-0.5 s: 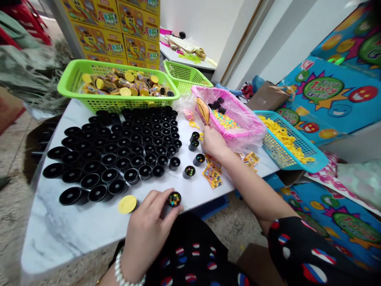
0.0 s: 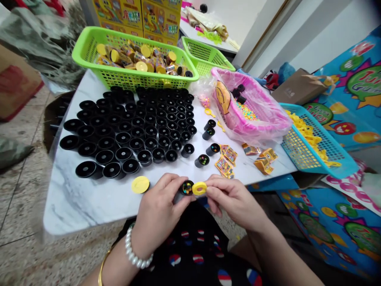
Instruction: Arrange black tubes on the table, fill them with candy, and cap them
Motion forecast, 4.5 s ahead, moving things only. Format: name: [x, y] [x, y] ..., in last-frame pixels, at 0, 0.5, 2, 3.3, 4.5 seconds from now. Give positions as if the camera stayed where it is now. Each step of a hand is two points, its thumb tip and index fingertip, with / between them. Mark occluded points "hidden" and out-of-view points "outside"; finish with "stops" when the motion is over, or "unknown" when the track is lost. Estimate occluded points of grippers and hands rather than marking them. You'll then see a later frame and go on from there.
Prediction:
black candy tube: [186, 189] [187, 190] [185, 193] [155, 186] [155, 186]
black candy tube: [202, 160] [202, 160] [202, 160] [202, 160] [203, 173]
yellow plastic cap: [199, 188] [190, 187] [189, 188] [154, 182] [154, 182]
left hand: [190, 193]/[189, 181] [189, 193]/[190, 185] [191, 194]/[194, 190] [191, 209]/[191, 189] [206, 177]/[200, 169]
right hand: [209, 190]/[207, 200] [190, 187]/[194, 198] [188, 184]/[196, 184] [230, 164]/[226, 162] [227, 132]/[222, 123]

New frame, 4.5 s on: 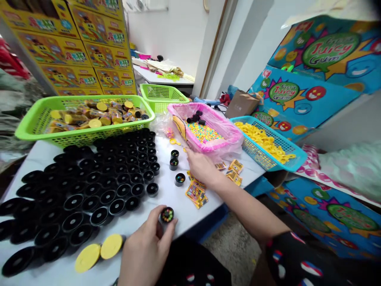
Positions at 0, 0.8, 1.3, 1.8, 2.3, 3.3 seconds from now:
black candy tube: [167, 216] [168, 219] [169, 222] [167, 227] stops
yellow plastic cap: [186, 149] [193, 167] [178, 219] [171, 220] [167, 221] [167, 223]
left hand: [172, 219]/[167, 209] [171, 225]/[167, 212] [173, 227]/[169, 215] [172, 227]/[172, 217] [169, 229]/[173, 213] [169, 231]/[178, 224]
right hand: [192, 159]/[187, 151] [192, 169]/[193, 172] [175, 214]/[168, 209] [164, 218]/[165, 211] [166, 217]/[172, 215] [163, 222]/[170, 220]

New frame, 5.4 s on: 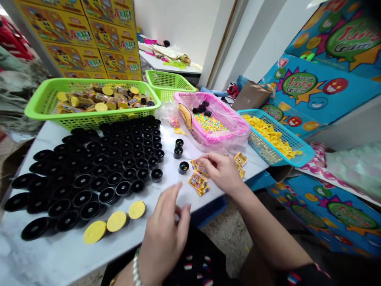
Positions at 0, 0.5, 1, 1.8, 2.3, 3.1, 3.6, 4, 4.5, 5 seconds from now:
black candy tube: [183, 168] [183, 169] [182, 191] [179, 199] [179, 203] [175, 200] [181, 203] [178, 207] [182, 212] [181, 212]
yellow plastic cap: [178, 130] [178, 130] [179, 148] [183, 196] [182, 197] [178, 196] [183, 196] [180, 200] [183, 207] [181, 204]
left hand: [183, 207]/[182, 187] [183, 175]/[181, 160] [183, 196]/[183, 187] [179, 203]/[180, 194] [182, 210]/[187, 200] [181, 199]/[185, 197] [186, 206]/[182, 190] [183, 208]/[183, 200] [181, 198]/[183, 221] [181, 221]/[191, 204]
right hand: [202, 164]/[199, 167] [186, 136]/[180, 133] [169, 130]/[170, 127] [182, 193]/[177, 190] [178, 194]/[178, 194] [174, 192]/[180, 194] [181, 190]/[184, 192] [180, 197]/[181, 193] [179, 196]/[182, 200] [178, 207]/[179, 201]

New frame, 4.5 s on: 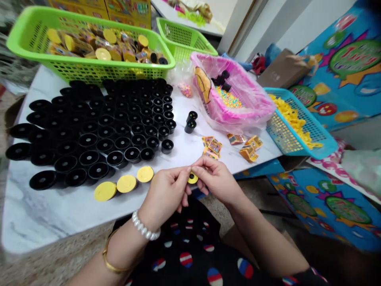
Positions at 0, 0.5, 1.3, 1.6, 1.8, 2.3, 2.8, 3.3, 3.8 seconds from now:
black candy tube: [191, 183] [190, 182] [188, 183] [186, 180] [176, 175] [181, 176] [182, 180] [179, 177] [169, 180]
yellow plastic cap: [192, 178] [190, 176] [190, 177] [187, 174] [177, 170] [183, 171] [184, 174] [179, 173] [170, 173]
left hand: [191, 169]/[191, 191] [190, 190]/[200, 176] [192, 182]/[196, 172] [188, 182]/[184, 159] [184, 188]/[168, 157] [184, 181]/[183, 166] [186, 181]/[187, 168] [178, 181]/[178, 166] [173, 180]/[166, 162]
right hand: [190, 167]/[192, 172] [188, 177]/[189, 172] [186, 177]/[193, 170] [183, 175]/[188, 168] [175, 169]/[177, 161] [181, 177]/[175, 164] [181, 174]/[184, 167] [178, 167]/[183, 167] [186, 129]/[192, 127]

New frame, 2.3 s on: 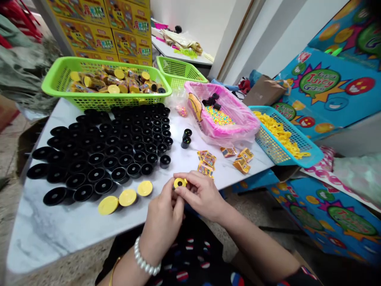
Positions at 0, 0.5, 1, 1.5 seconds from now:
black candy tube: [179, 189] [179, 192] [176, 190] [167, 193]
yellow plastic cap: [180, 184] [181, 187] [177, 186] [168, 186]
left hand: [181, 194]/[181, 179] [183, 193]/[183, 181] [175, 194]/[176, 179] [171, 193]/[165, 176]
right hand: [178, 190]/[173, 177] [178, 186]/[181, 180] [175, 180]/[180, 180] [183, 145]/[189, 143]

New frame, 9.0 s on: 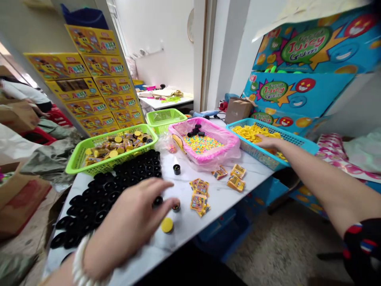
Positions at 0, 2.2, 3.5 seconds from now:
black candy tube: [176, 206] [158, 282] [161, 257]
handful of yellow caps: [257, 140] [174, 169] [176, 172]
left hand: [176, 200]/[176, 189] [157, 285]/[161, 265] [165, 263]/[159, 249]
right hand: [253, 141]/[255, 139] [175, 177]/[173, 161] [182, 189]/[183, 183]

